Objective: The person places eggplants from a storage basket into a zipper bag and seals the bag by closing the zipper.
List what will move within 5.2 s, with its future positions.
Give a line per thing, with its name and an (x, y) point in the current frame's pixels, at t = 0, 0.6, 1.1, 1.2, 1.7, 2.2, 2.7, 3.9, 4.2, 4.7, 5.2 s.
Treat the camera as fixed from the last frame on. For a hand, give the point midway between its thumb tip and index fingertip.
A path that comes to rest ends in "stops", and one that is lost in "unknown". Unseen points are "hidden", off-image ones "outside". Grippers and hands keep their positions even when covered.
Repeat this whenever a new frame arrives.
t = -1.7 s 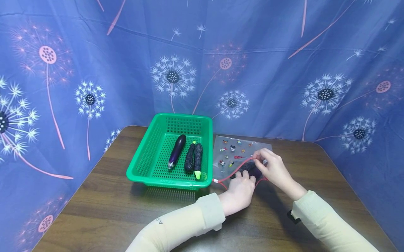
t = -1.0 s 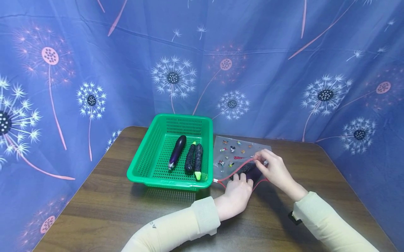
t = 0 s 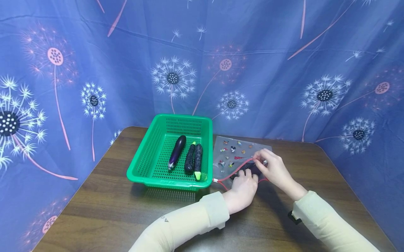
left hand: (257, 185) (257, 186) (255, 193) (254, 193) (250, 189) (244, 181) (227, 167) (193, 136) (187, 136) (182, 141) (182, 144)

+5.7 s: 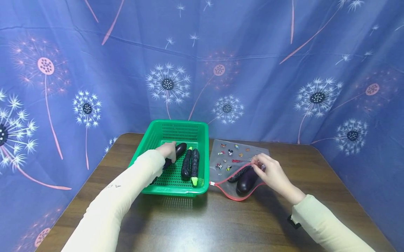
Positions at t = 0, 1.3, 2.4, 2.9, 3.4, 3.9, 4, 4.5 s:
long glossy purple eggplant: (173, 155) (172, 156) (170, 149) (170, 148) (172, 147) (172, 148) (173, 147) (175, 150)

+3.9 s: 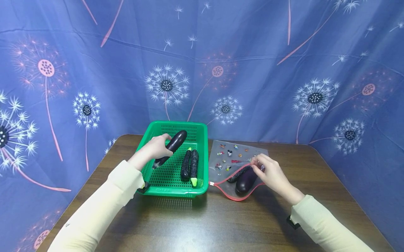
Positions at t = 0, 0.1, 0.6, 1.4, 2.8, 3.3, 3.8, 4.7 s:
long glossy purple eggplant: (171, 148) (172, 148) (174, 150) (183, 156) (210, 169) (215, 174) (223, 178) (236, 185)
left hand: (175, 147) (175, 147) (178, 149) (187, 155) (215, 169) (221, 174) (227, 180) (237, 189)

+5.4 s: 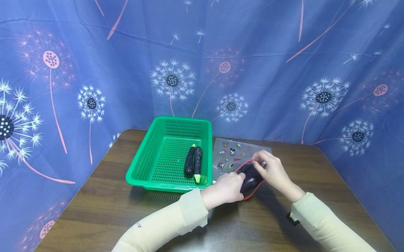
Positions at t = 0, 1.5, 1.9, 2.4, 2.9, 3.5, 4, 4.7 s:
long glossy purple eggplant: (244, 182) (242, 176) (242, 176) (242, 176) (242, 176) (242, 176) stops
left hand: (247, 191) (249, 194) (248, 195) (244, 200) (244, 202) (244, 200) (246, 198) (251, 194)

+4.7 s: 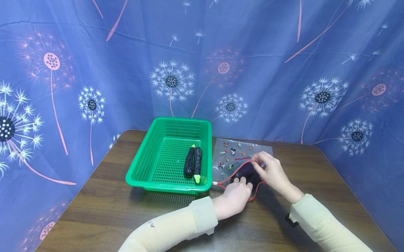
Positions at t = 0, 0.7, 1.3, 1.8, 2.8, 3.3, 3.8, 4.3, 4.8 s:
long glossy purple eggplant: (244, 174) (244, 173) (246, 173) (248, 173) (248, 172) (250, 172) (251, 174) stops

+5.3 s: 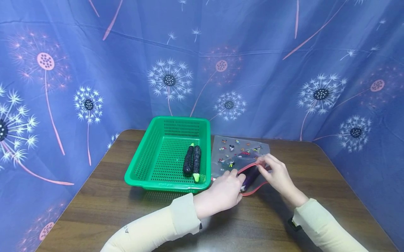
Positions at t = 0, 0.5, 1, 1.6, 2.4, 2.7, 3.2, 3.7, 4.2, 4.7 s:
left hand: (246, 188) (234, 167) (215, 151) (196, 138) (188, 144) (191, 149) (195, 153) (194, 157) (194, 159) (191, 158)

